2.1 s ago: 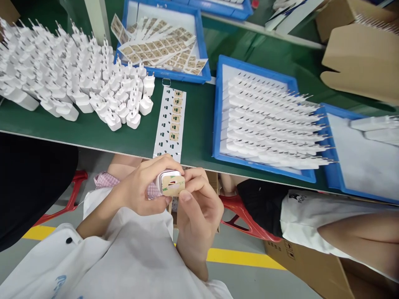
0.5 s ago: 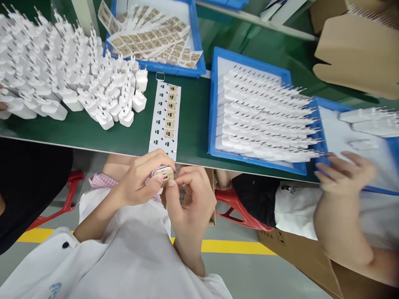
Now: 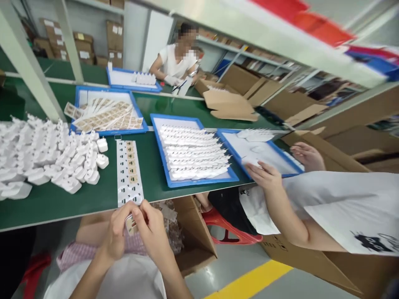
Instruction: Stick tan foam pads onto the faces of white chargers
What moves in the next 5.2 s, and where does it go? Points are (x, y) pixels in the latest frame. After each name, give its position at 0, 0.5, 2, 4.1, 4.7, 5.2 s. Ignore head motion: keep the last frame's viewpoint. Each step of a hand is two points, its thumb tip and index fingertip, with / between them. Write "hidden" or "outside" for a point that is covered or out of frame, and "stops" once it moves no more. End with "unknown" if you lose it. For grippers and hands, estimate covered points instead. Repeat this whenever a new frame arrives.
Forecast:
blue tray of chargers: (190, 151) (190, 151) (195, 157) (187, 161) (198, 165) (199, 163)
left hand: (121, 221)/(140, 222) (109, 211)/(133, 220) unknown
right hand: (134, 207)/(144, 221) (129, 228)/(144, 227) (184, 183)/(176, 190) (223, 178)/(224, 173) (244, 167)/(241, 169) (249, 195)/(243, 193)

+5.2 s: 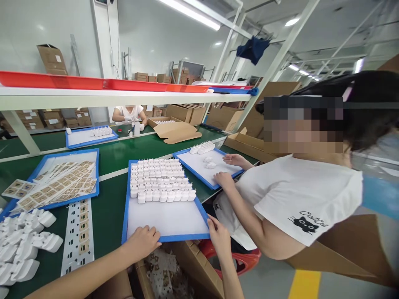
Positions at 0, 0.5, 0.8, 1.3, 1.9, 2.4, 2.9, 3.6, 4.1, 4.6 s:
blue tray of chargers: (162, 197) (165, 185) (164, 181) (167, 183) stops
white backing sheet of foam pads: (79, 235) (79, 235) (79, 235) (79, 235) (79, 235) (79, 235) (79, 235) (79, 235) (81, 241) (79, 257)
white charger: hidden hidden hidden hidden hidden hidden hidden hidden (27, 253) (74, 250)
right hand: (207, 217)/(204, 216) (203, 190)/(208, 189) (200, 195)/(205, 193) (76, 263)/(79, 248) (35, 282)/(37, 283) outside unknown

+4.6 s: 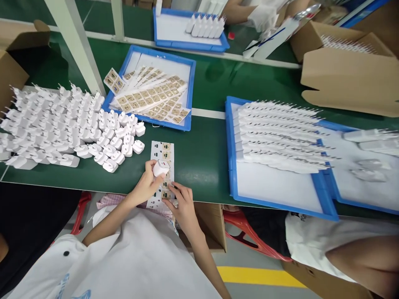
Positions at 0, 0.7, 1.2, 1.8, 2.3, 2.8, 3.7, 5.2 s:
white backing sheet of foam pads: (161, 174) (163, 175) (162, 176) (158, 163) stops
white charger: (161, 169) (162, 172) (165, 168) (162, 160) (162, 161) (163, 163) (167, 190) (169, 194)
tan foam pad: hidden hidden hidden hidden (166, 179) (172, 183) (183, 195) (174, 194)
left hand: (165, 172)/(160, 165) (165, 178)/(159, 169) (167, 175)/(162, 165) (163, 166)/(159, 156) (161, 168)/(163, 156) (160, 169)/(167, 158) (171, 203)/(175, 181) (179, 216)/(180, 183)
right hand: (164, 197)/(165, 185) (170, 197)/(167, 195) (177, 191)/(172, 196) (192, 183)/(189, 181) (170, 178)/(167, 176) (182, 185)/(179, 190) (189, 198)/(187, 208) (180, 199)/(184, 211)

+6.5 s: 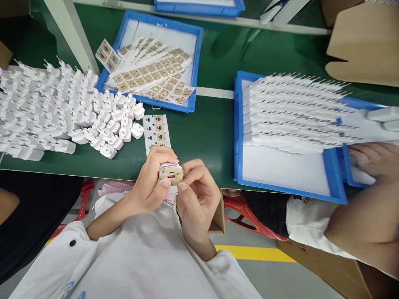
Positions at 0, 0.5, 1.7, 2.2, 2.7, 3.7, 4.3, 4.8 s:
white backing sheet of foam pads: (158, 143) (158, 143) (158, 143) (158, 143) (164, 155) stops
white charger: (170, 172) (171, 172) (179, 161) (363, 157) (364, 148) hidden hidden hidden
tan foam pad: (171, 174) (172, 174) (180, 163) hidden hidden hidden hidden hidden
white charger: hidden hidden hidden hidden hidden hidden (137, 116) (160, 156)
tan foam pad: hidden hidden hidden hidden hidden (166, 148) (169, 162) (189, 161)
left hand: (172, 182)/(180, 166) (149, 176)/(173, 164) (182, 154)/(183, 151) (168, 152)/(171, 148) (156, 166)/(161, 161) (164, 152)/(166, 140) (145, 139)/(158, 133) (168, 163)/(156, 144)
right hand: (178, 179)/(181, 190) (162, 174)/(175, 164) (210, 158)/(188, 158) (367, 140)/(363, 142) (365, 140)/(334, 135) (171, 148)/(168, 153) (174, 162)/(175, 169) (195, 163)/(192, 176)

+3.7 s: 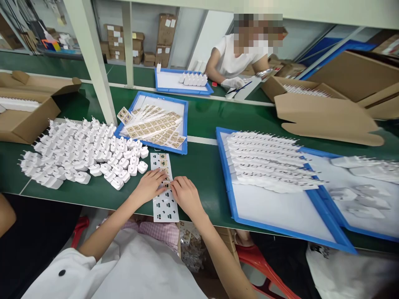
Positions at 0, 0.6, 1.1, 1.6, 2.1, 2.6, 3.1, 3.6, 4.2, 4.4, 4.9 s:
white charger: hidden (144, 155) (163, 188) (178, 207) (173, 207) (161, 205) (160, 204) (159, 203) (159, 199) (159, 198) (161, 191)
tan foam pad: (168, 184) (171, 196) (185, 194) (193, 197) (201, 190) (170, 208) (168, 207) (168, 206) (167, 203) (166, 201) (162, 192)
left hand: (166, 187)/(167, 176) (149, 174)/(161, 169) (169, 195)/(161, 179) (180, 223)/(175, 199) (179, 222)/(177, 199) (168, 226)/(171, 193) (167, 223)/(171, 193) (167, 222)/(170, 191) (168, 219)/(170, 190) (168, 216)/(170, 189) (153, 200)/(165, 187)
right hand: (172, 184)/(170, 188) (175, 196)/(176, 203) (189, 195)/(189, 208) (195, 203)/(194, 217) (203, 197)/(202, 211) (175, 212)/(176, 222) (173, 210)/(175, 223) (172, 209)/(175, 221) (170, 204)/(173, 218) (170, 202)/(173, 215) (156, 195)/(169, 197)

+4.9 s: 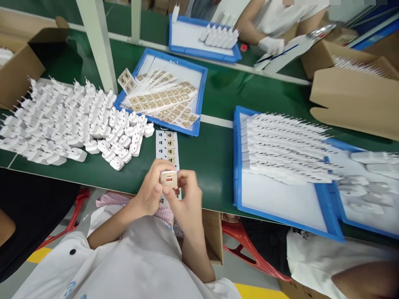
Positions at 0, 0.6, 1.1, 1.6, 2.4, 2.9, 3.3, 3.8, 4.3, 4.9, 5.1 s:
white backing sheet of foam pads: (168, 158) (168, 158) (168, 158) (168, 158) (168, 158) (168, 158) (165, 169) (164, 173) stops
white charger: (168, 179) (176, 181) (179, 180) (321, 193) (334, 187) (341, 184) hidden hidden hidden hidden hidden
tan foam pad: (169, 179) (176, 182) (179, 180) hidden hidden hidden hidden hidden hidden hidden hidden
tan foam pad: hidden hidden hidden hidden hidden hidden (172, 155) (172, 155) (179, 168) (174, 173) (174, 174)
left hand: (159, 190)/(173, 173) (169, 197)/(177, 174) (183, 175)/(181, 175) (185, 171)/(186, 170) (160, 165)/(161, 164) (162, 168)/(167, 166) (168, 160)/(172, 147) (168, 161)/(171, 151) (168, 169)/(172, 151) (116, 174)/(136, 167) (110, 178)/(129, 172)
right hand: (162, 182)/(175, 184) (181, 166)/(179, 182) (200, 183)/(176, 186) (297, 182)/(307, 184) unknown

